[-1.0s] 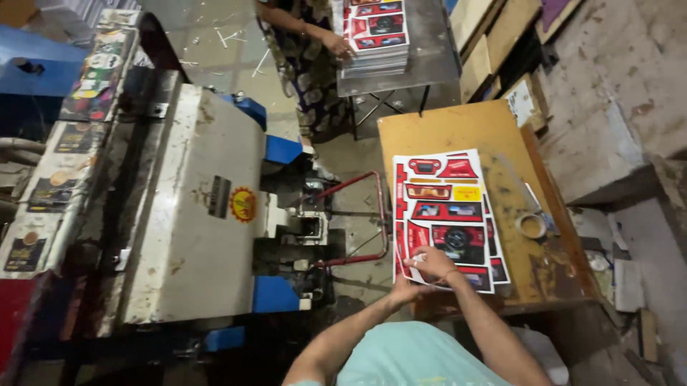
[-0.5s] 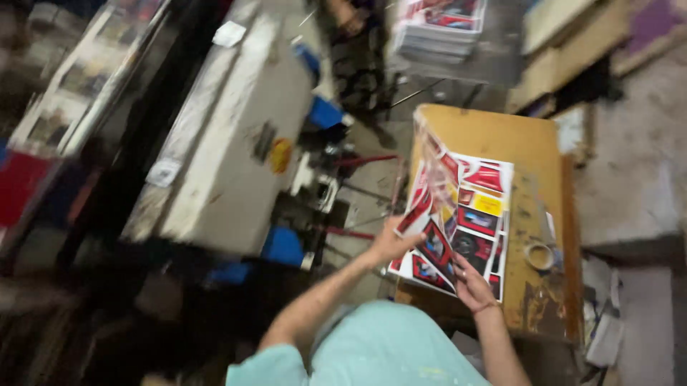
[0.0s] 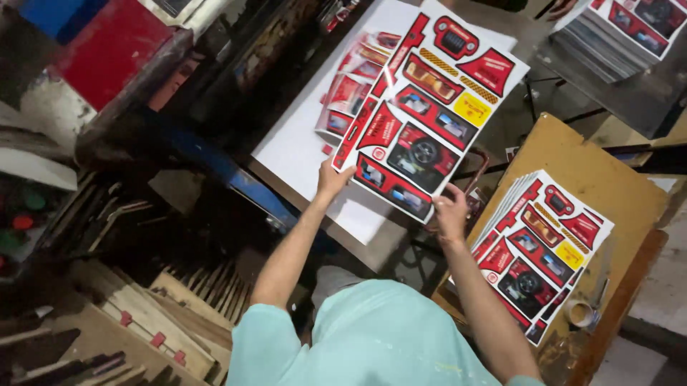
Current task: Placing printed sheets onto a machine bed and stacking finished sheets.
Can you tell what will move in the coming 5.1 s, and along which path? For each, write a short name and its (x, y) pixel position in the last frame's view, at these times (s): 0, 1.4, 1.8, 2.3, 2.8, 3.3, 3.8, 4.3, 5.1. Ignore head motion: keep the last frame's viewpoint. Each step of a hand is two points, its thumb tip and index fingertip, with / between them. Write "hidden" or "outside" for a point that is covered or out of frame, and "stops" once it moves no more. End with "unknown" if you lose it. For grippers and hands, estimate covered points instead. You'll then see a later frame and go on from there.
red printed sticker sheet: (429, 113) hidden hidden (635, 10) stops
red printed sticker sheet: (540, 252) (523, 259) (504, 250) (449, 120) (379, 99) outside stops
red printed sticker sheet: hidden hidden (518, 238) (518, 238) (518, 238) (518, 238) (490, 246) (475, 231) (484, 244)
left hand: (356, 168)/(352, 163) (454, 285)/(456, 277) (506, 272)/(502, 255) (381, 173)/(380, 160) (327, 125)/(318, 121) (294, 144)/(288, 136) (427, 265)/(430, 255) (436, 269)/(424, 234) (446, 273)/(438, 246)
right hand: (435, 198)/(445, 184) (462, 262)/(468, 266) (509, 296)/(516, 289) (462, 213)/(465, 191) (396, 154)/(401, 144) (448, 224)/(459, 234) (443, 259)/(449, 266) (447, 277)/(460, 275) (451, 273)/(457, 282)

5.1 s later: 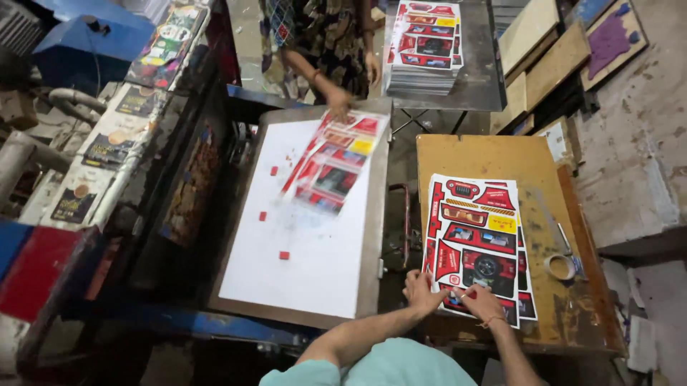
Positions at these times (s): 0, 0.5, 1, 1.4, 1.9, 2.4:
red printed sticker sheet: (472, 244) (470, 237) (456, 231) (451, 227) (422, 192) (323, 185)
left hand: (448, 293)/(429, 273) (439, 285)/(432, 280) (436, 279)/(433, 274) (433, 275)/(429, 270) (393, 244)/(386, 226) (273, 237)/(267, 238)
right hand: (455, 290)/(467, 295) (506, 283)/(513, 291) (485, 287)/(514, 284) (472, 291)/(486, 274) (459, 259)/(450, 244) (342, 227)/(346, 216)

